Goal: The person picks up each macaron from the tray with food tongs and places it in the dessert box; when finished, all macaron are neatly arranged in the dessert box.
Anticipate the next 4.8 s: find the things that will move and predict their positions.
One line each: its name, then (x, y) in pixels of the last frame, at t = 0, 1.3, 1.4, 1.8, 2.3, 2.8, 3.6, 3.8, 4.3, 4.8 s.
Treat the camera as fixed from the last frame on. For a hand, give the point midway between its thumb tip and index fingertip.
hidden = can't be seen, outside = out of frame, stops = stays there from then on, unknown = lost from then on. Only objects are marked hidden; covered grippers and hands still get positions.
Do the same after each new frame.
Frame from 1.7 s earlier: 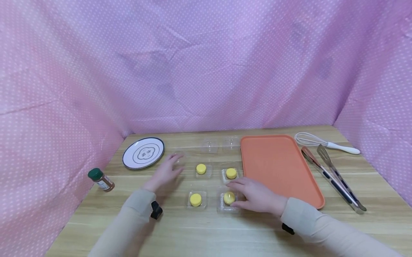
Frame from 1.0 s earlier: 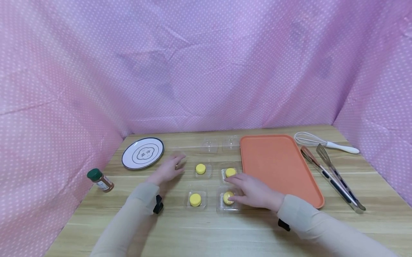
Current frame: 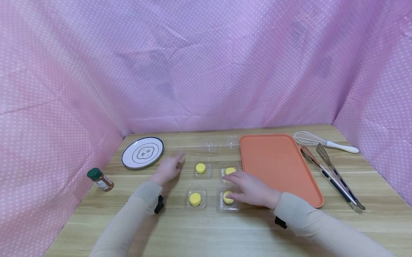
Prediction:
clear plastic dome lid: (178, 159) (175, 159) (176, 159) (186, 162) (197, 164) (203, 165) (205, 178) (201, 185) (195, 193) (195, 196)
left hand: (178, 162) (174, 158) (175, 158) (182, 161) (193, 163) (197, 163) (197, 173) (196, 184) (190, 192) (189, 199)
right hand: (223, 189) (218, 183) (218, 183) (213, 178) (211, 175) (211, 173) (209, 181) (205, 188) (198, 195) (198, 199)

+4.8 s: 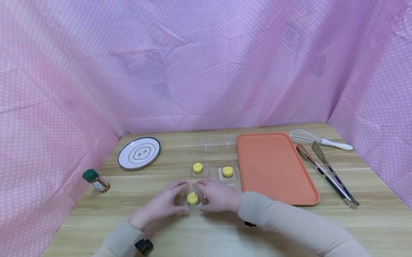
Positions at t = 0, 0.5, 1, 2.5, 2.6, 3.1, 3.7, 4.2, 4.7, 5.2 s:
left hand: (186, 199) (185, 199) (185, 200) (185, 200) (185, 199) (184, 191) (192, 160) (200, 143) (206, 140) (210, 142)
right hand: (195, 199) (193, 199) (191, 200) (191, 200) (191, 200) (194, 194) (215, 184) (225, 178) (227, 178) (232, 170)

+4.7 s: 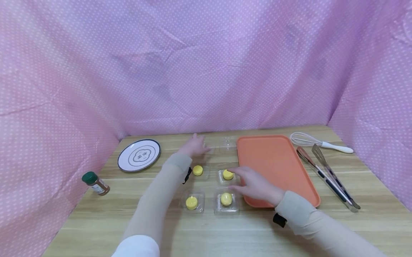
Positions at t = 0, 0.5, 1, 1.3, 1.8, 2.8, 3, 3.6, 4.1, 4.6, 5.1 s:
clear plastic dome lid: (207, 146) (207, 146) (208, 147) (209, 147) (208, 149) (210, 157) (212, 159) (217, 170) (219, 172) (219, 171) (219, 161)
left hand: (206, 142) (210, 144) (211, 146) (211, 149) (210, 140) (210, 152) (213, 156) (218, 178) (219, 181) (219, 180) (216, 163)
right hand: (227, 180) (232, 173) (234, 166) (235, 165) (236, 161) (235, 160) (234, 164) (233, 167) (234, 166) stops

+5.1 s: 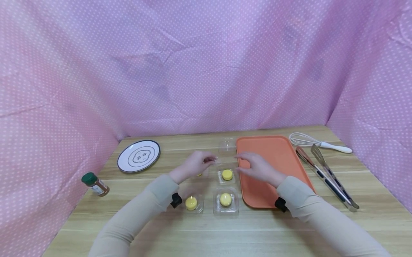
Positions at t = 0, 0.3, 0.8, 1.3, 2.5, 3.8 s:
clear plastic dome lid: (218, 161) (217, 155) (220, 155) (222, 155) (225, 165) (226, 171)
left hand: (215, 163) (212, 157) (213, 155) (216, 155) (221, 167) (220, 177)
right hand: (234, 163) (231, 158) (229, 158) (228, 160) (229, 166) (228, 176)

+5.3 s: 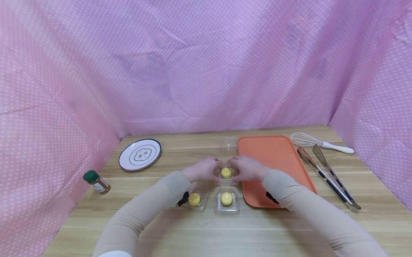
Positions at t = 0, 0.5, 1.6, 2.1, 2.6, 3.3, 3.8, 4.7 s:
left hand: (220, 174) (222, 177) (220, 178) (220, 177) (220, 177) (221, 178) (221, 178) (215, 156)
right hand: (228, 174) (228, 178) (231, 155) (232, 151) (229, 153) (229, 153) (229, 149) (232, 137)

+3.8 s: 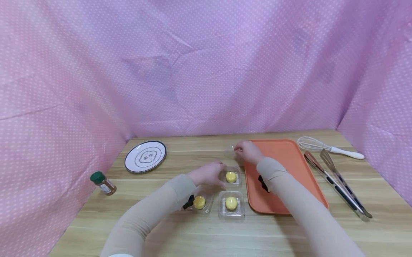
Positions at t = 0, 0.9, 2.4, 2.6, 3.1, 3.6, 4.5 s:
clear plastic dome lid: (232, 147) (234, 143) (217, 156) (214, 157) (209, 161) (207, 166) (204, 169)
left hand: (225, 181) (220, 159) (211, 162) (210, 162) (205, 164) (202, 167) (200, 171)
right hand: (234, 152) (237, 140) (219, 151) (218, 152) (214, 156) (209, 167) (207, 172)

